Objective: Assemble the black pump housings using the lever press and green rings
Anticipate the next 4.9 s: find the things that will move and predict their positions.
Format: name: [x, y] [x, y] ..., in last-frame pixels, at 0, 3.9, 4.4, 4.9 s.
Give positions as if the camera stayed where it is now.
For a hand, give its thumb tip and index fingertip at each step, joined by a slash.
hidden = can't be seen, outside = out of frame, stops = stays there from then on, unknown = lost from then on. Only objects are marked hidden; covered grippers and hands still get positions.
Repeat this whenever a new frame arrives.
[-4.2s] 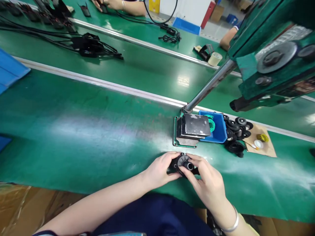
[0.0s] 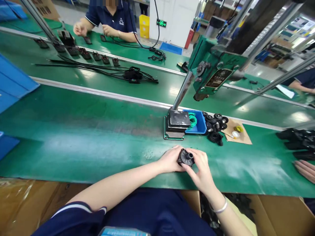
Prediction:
small blue bin of black rings: [6, 146] [83, 126] [110, 109] [111, 112]
right hand: [185, 164]/[187, 152] [98, 136]/[99, 127] [122, 123]/[122, 110] [128, 130]/[129, 120]

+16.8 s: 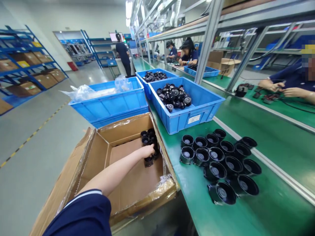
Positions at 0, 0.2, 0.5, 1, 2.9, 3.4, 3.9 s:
bunch of black cup housings: [150, 158] [151, 158] [157, 166] [189, 203] hidden hidden hidden
bunch of black cup housings: hidden hidden hidden hidden [152, 137] [151, 142] [153, 161]

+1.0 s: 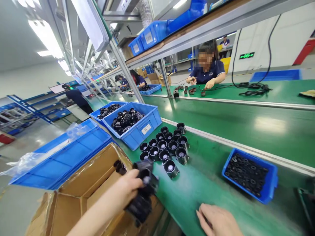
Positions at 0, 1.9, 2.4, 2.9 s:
bunch of black cup housings: hidden [123, 163] [125, 168] [108, 180]
left hand: [133, 185]/[139, 188] [123, 160]/[120, 160] [124, 162]/[122, 162] [97, 182]/[102, 182]

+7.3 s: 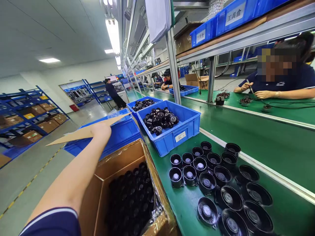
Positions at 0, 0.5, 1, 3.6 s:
cardboard divider sheet: [89, 131] [112, 124] hidden hidden
left hand: [115, 127]/[112, 124] [135, 124]/[129, 125] outside unknown

